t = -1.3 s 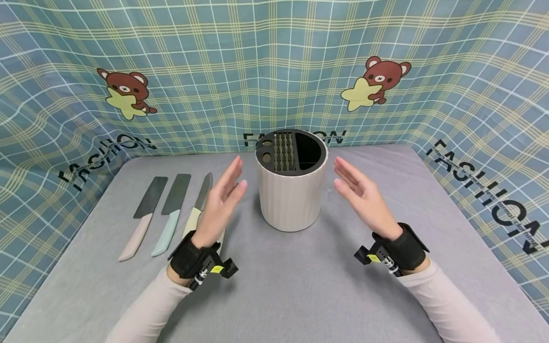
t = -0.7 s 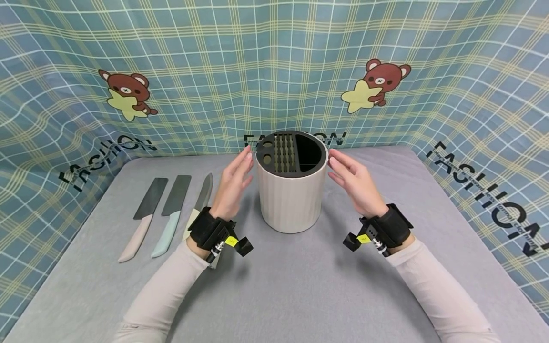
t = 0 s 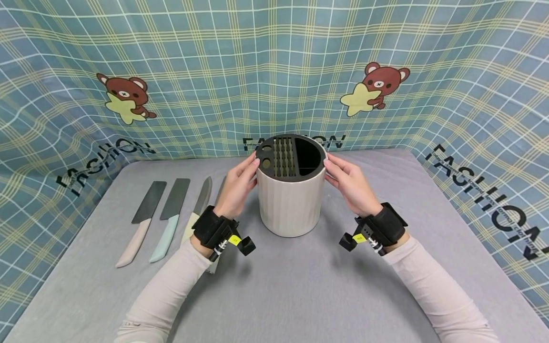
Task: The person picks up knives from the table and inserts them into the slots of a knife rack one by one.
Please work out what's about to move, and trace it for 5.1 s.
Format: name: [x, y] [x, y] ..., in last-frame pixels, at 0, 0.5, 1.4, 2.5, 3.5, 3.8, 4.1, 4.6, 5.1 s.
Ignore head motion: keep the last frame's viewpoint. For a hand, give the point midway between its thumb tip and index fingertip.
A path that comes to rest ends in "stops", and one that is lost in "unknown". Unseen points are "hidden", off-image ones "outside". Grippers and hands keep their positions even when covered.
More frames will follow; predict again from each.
large white-handled knife: hidden hidden [220, 221] [220, 221] [220, 221] [220, 221] [222, 221] [225, 212] [222, 202]
left hand: [256, 155] [257, 155] [256, 162] [232, 212] [223, 244] [219, 246] [221, 247] [225, 237] [220, 218]

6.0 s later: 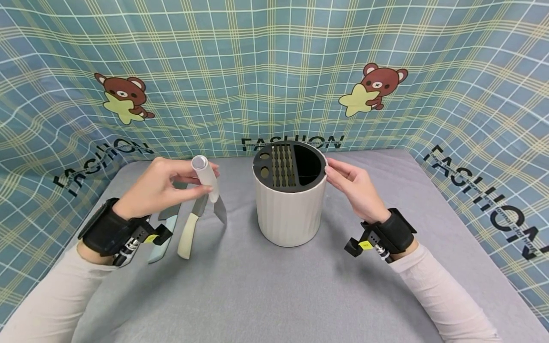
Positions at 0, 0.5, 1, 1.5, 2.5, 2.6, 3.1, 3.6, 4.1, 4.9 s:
large white-handled knife: [214, 195] [225, 198] [237, 197] [249, 191] [258, 194] [258, 194] [269, 188] [287, 173] [313, 160] [348, 140]
left hand: [212, 185] [221, 179] [236, 173] [248, 169] [254, 149] [250, 143] [252, 157] [256, 162] stops
right hand: [327, 164] [325, 146] [280, 151] [246, 179] [252, 190] [254, 189] [266, 175] [290, 157] [322, 144] [363, 123]

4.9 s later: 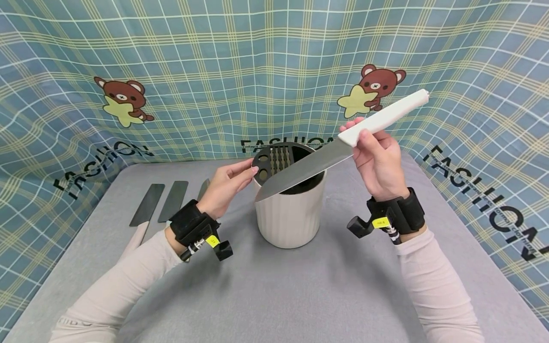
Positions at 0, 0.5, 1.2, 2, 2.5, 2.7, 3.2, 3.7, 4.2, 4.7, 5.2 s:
large white-handled knife: [345, 142] [358, 133] [360, 120] [349, 100] [336, 93] [332, 92] [326, 94] [299, 125] [288, 137] [277, 150] [271, 153]
right hand: [360, 125] [373, 117] [375, 105] [361, 81] [343, 75] [338, 73] [330, 77] [299, 110] [287, 126] [276, 140] [269, 150]

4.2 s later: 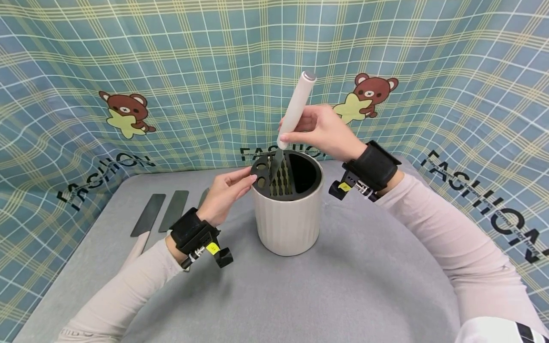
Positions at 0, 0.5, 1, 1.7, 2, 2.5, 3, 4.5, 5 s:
large white-handled knife: [283, 143] [274, 155] [268, 159] [265, 160] [265, 160] [263, 163] [269, 165] stops
right hand: [282, 132] [271, 146] [265, 155] [261, 155] [260, 155] [261, 163] [267, 163] [313, 158] [314, 159]

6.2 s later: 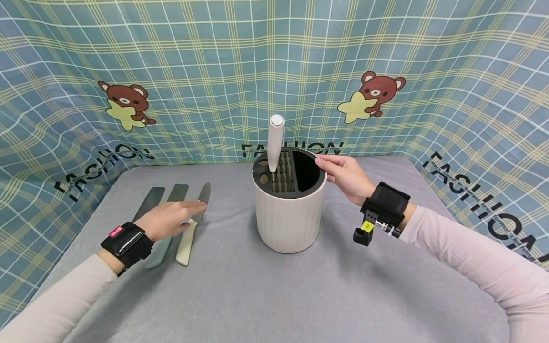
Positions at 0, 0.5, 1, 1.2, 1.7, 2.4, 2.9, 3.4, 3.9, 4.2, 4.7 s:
small cream-handled pointed knife: [193, 221] [193, 221] [193, 221] [193, 221] [200, 217] [197, 199] [200, 194] [205, 196] [220, 198] [233, 199] [248, 203]
left hand: [196, 217] [194, 230] [186, 241] [187, 241] [198, 232] [197, 204] [200, 195] [205, 190] [222, 187] [236, 190] [254, 194]
right hand: [318, 158] [318, 159] [317, 159] [317, 159] [317, 159] [317, 159] [317, 159] [326, 144] [299, 160] [281, 170] [258, 184]

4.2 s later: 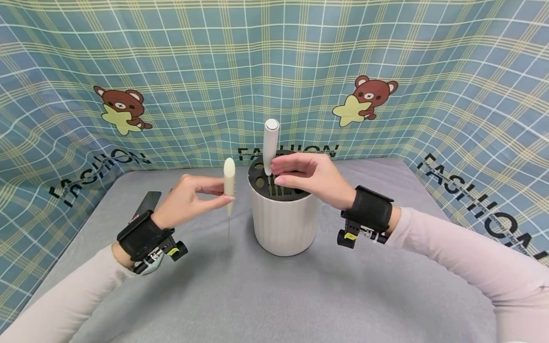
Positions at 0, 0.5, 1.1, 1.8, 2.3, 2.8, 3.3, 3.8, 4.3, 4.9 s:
small cream-handled pointed knife: [229, 202] [243, 205] [250, 210] [255, 202] [260, 194] [269, 191] [290, 178] [318, 168] [341, 158] [353, 149]
left hand: [232, 193] [250, 196] [257, 200] [244, 188] [242, 172] [249, 173] stops
right hand: [276, 173] [253, 186] [249, 190] [259, 172] [272, 163] [290, 156] [328, 142] [367, 134] [397, 127] [409, 117]

